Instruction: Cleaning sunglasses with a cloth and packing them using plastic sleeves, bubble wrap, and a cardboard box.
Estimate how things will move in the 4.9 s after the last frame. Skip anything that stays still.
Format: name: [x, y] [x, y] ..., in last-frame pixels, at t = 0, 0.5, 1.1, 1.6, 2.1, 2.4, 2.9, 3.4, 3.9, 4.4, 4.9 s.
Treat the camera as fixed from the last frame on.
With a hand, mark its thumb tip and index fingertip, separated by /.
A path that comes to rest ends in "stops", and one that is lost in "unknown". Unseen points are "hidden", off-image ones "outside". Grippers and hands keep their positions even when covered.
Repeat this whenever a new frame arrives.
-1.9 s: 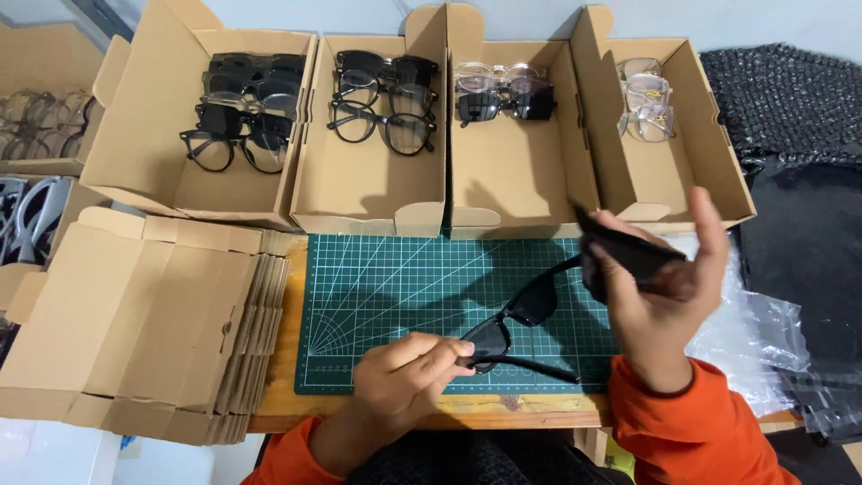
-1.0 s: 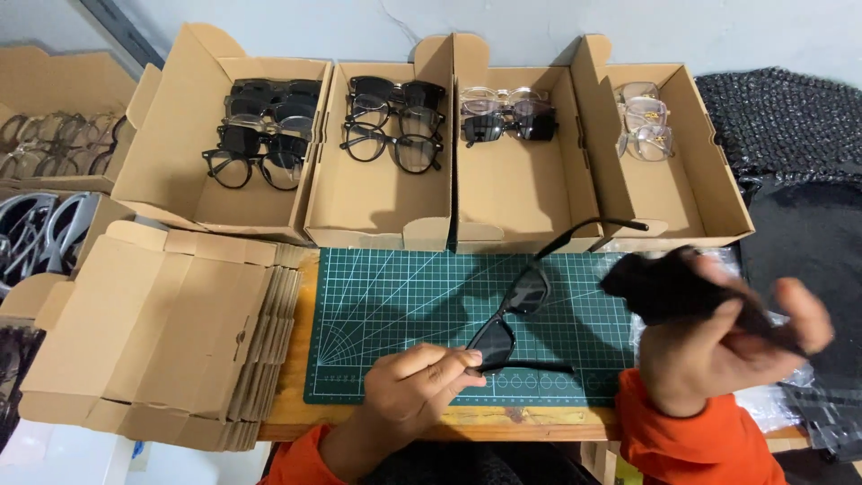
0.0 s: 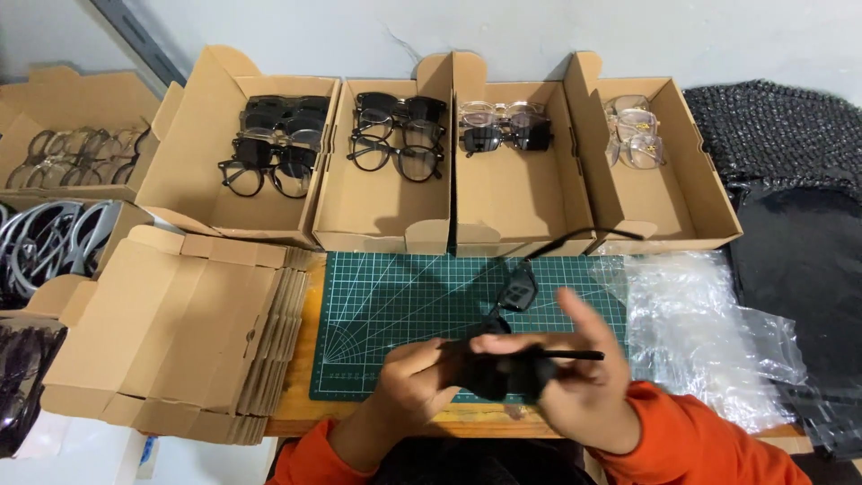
black sunglasses: [502, 313] [496, 314] [491, 306] [479, 305] [464, 302] [461, 384] [488, 380] [466, 320] [463, 310] [466, 306] [471, 309]
black cleaning cloth: [501, 369] [506, 360] [484, 362] [487, 367] [493, 374] [560, 421] [596, 354] [539, 317] [516, 311] [505, 298] [523, 291]
left hand: [467, 358]/[461, 369] [465, 348]/[469, 362] [457, 352]/[460, 357] [464, 358]/[464, 362] [479, 376]/[469, 361] [402, 375]/[408, 281] [420, 379]/[414, 307] [403, 328]/[396, 275] [406, 324]/[392, 273] [412, 328]/[402, 278] [421, 335]/[409, 283]
right hand: [525, 369]/[568, 288] [539, 349]/[576, 270] [488, 364]/[507, 291] [510, 363]/[516, 297] [509, 371]/[502, 331] [595, 382]/[571, 315] [609, 291]/[581, 229] [576, 287]/[539, 286] [512, 320]/[508, 285] [515, 291]/[510, 284] [536, 282]/[556, 272]

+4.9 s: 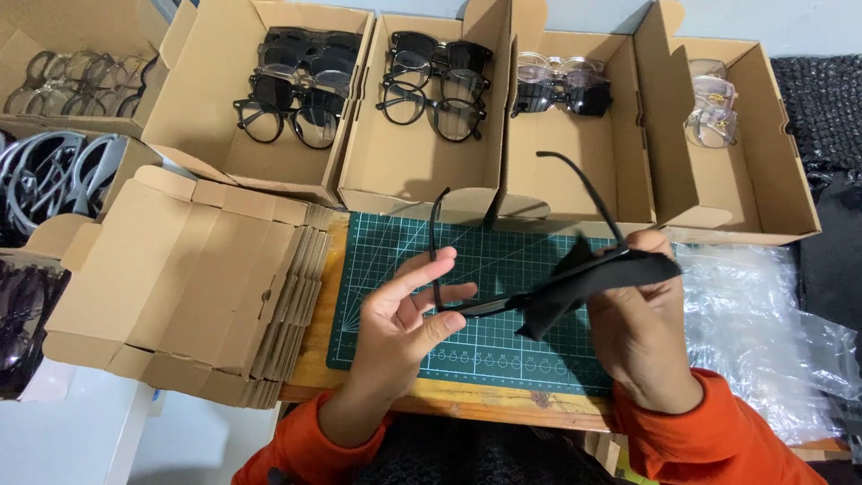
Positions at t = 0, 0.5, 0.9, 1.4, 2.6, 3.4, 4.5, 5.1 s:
black sunglasses: [523, 296] [530, 297] [534, 297] [532, 294] [536, 295] [566, 320] [577, 291] [563, 279]
black cleaning cloth: [586, 283] [604, 278] [583, 280] [573, 275] [550, 274] [547, 342] [538, 328] [534, 323]
left hand: [463, 320]/[451, 260] [463, 316]/[456, 261] [464, 318]/[456, 263] [463, 317]/[453, 262] [470, 323]/[462, 271] [497, 351]/[514, 339] [510, 369]/[508, 350] [510, 357]/[510, 347]
right hand: [606, 274]/[628, 264] [600, 285]/[650, 222] [589, 286]/[620, 235] [572, 294]/[626, 212] [545, 307]/[570, 234] [552, 366]/[577, 274] [551, 331]/[552, 278] [532, 336]/[543, 248]

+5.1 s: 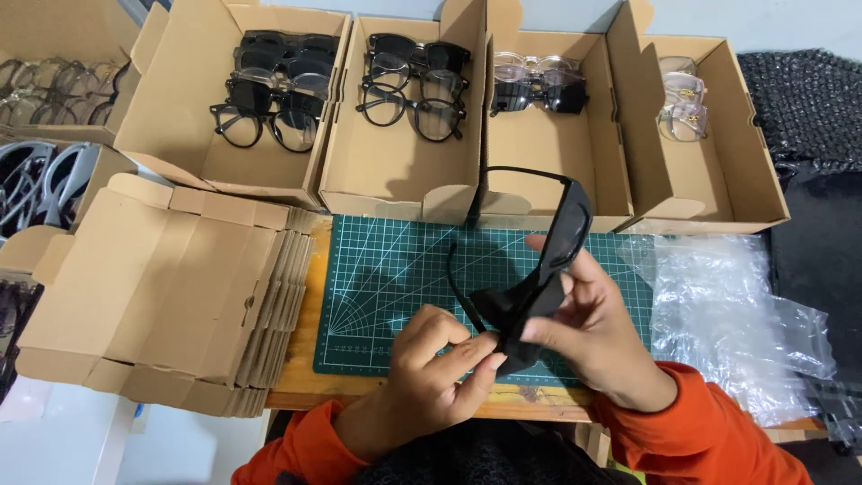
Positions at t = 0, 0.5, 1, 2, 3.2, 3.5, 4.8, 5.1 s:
black sunglasses: [545, 272] [566, 295] [542, 273] [541, 270] [504, 302] [466, 265] [496, 277] [516, 291]
black cleaning cloth: [519, 317] [526, 322] [519, 331] [523, 310] [554, 267] [560, 240] [577, 259] [597, 276]
left hand: [496, 352]/[497, 342] [497, 363]/[499, 351] [502, 363]/[496, 354] [499, 353]/[493, 343] [431, 305]/[431, 280] [398, 277]/[397, 251] [430, 290]/[431, 271] [449, 304]/[450, 287]
right hand: [518, 330]/[526, 243] [518, 361]/[527, 258] [531, 304]/[516, 256] [525, 323]/[535, 247] [542, 295]/[529, 289] [569, 269]/[554, 248] [560, 260]/[557, 220] [583, 278]/[567, 231]

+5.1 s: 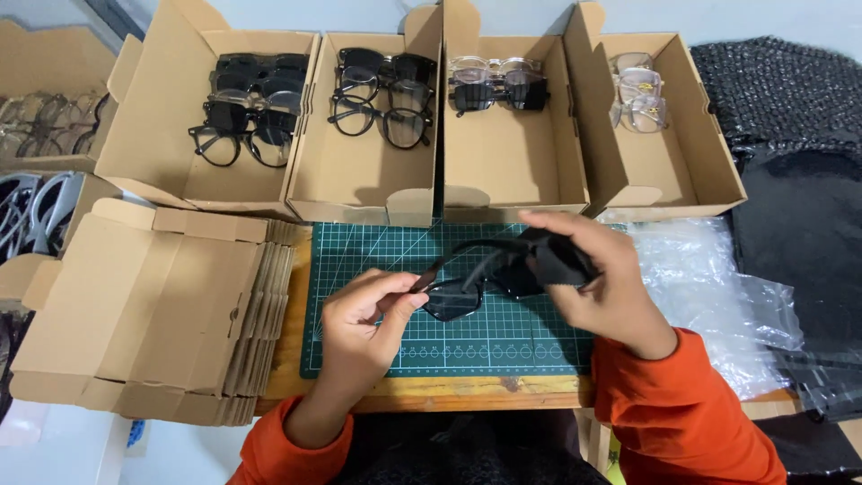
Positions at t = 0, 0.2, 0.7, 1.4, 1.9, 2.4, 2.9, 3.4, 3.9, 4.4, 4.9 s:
black sunglasses: [482, 280] [480, 295] [468, 298] [479, 294] [487, 281] [507, 286] [503, 284] [485, 287] [428, 241] [458, 266] [462, 248]
black cleaning cloth: [555, 260] [550, 278] [581, 287] [569, 244] [659, 245] [506, 342] [513, 332] [670, 274] [544, 281] [528, 284] [528, 284]
left hand: [421, 298]/[421, 282] [419, 295]/[422, 281] [392, 283]/[402, 273] [419, 295]/[426, 283] [458, 321]/[449, 312] [479, 344]/[475, 337] [475, 335]/[478, 335] [455, 315]/[451, 306] [362, 273]/[362, 259] [385, 280]/[390, 262] [388, 280]/[395, 264]
right hand: [544, 264]/[523, 219] [548, 289]/[519, 238] [582, 282]/[560, 203] [572, 229]/[562, 198] [719, 225]/[679, 228] [508, 314]/[547, 216] [508, 331]/[571, 207] [746, 230]/[810, 167] [556, 293]/[535, 231] [550, 250]/[546, 230] [547, 237]/[543, 226]

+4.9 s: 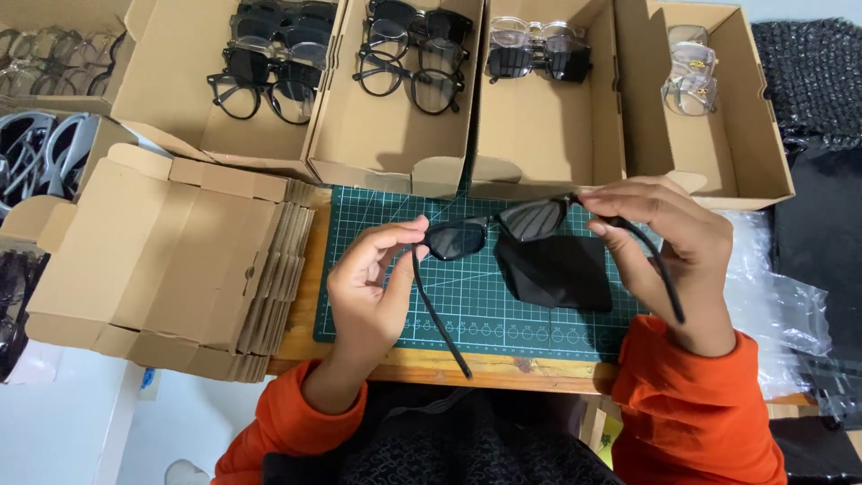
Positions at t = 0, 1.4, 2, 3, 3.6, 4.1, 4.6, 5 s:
black sunglasses: [494, 225] [490, 270] [488, 274] [641, 369] [669, 351] [639, 334] [617, 283] [630, 134]
clear plastic sleeve: hidden hidden hidden hidden hidden [703, 253] [584, 229] [496, 231]
left hand: [413, 252]/[422, 236] [413, 259]/[409, 218] [421, 262]/[414, 220] [704, 283]/[725, 272] [677, 227]/[680, 235] [681, 258]/[725, 233] [565, 236]/[551, 157] [490, 185]/[511, 180]
right hand: [587, 221]/[585, 209] [556, 224]/[560, 179] [497, 263]/[496, 240] [669, 394]/[685, 363] [692, 385]/[700, 352] [658, 365]/[669, 338] [665, 288]/[677, 228] [612, 161]/[605, 143]

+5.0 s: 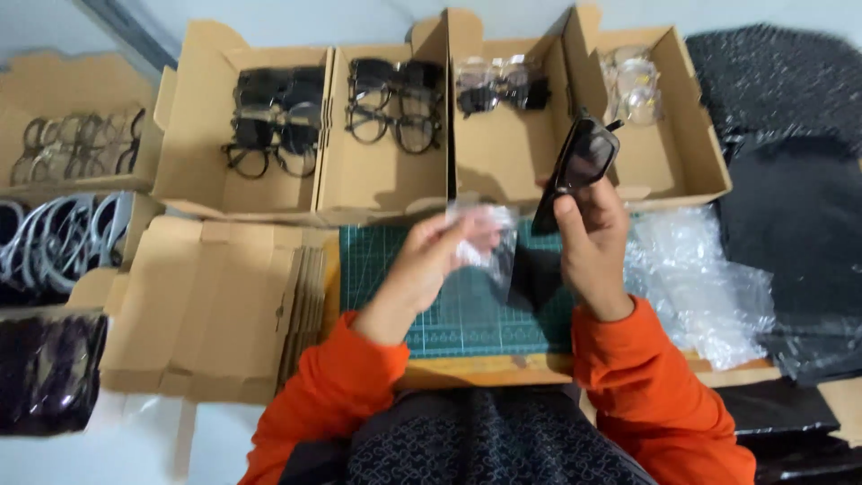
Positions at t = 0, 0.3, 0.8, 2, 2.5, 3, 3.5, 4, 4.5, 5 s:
black sunglasses: [576, 168] [600, 174] [565, 180] [475, 269] [482, 268] [527, 291] [694, 285] [700, 275] [681, 274] [685, 291]
clear plastic sleeve: [485, 249] [473, 270] [475, 278] [472, 266] [480, 257] [525, 291] [687, 285] [695, 276] [676, 276] [679, 293]
black bubble wrap sheet: hidden hidden hidden hidden hidden hidden hidden [832, 92] [715, 128] [556, 176]
left hand: [475, 214]/[492, 205] [489, 228]/[493, 216] [503, 242]/[498, 219] [479, 215]/[487, 200] [504, 259]/[475, 193] [522, 273]/[510, 238] [800, 153]/[774, 149] [712, 97]/[731, 115] unknown
right hand: [564, 192]/[560, 176] [576, 192]/[612, 139] [533, 207]/[566, 149] [490, 230]/[492, 228] [511, 222]/[496, 209] [536, 282]/[547, 232] [739, 273]/[739, 302] [740, 266]/[729, 257] [719, 268]/[728, 251] [724, 283]/[736, 270]

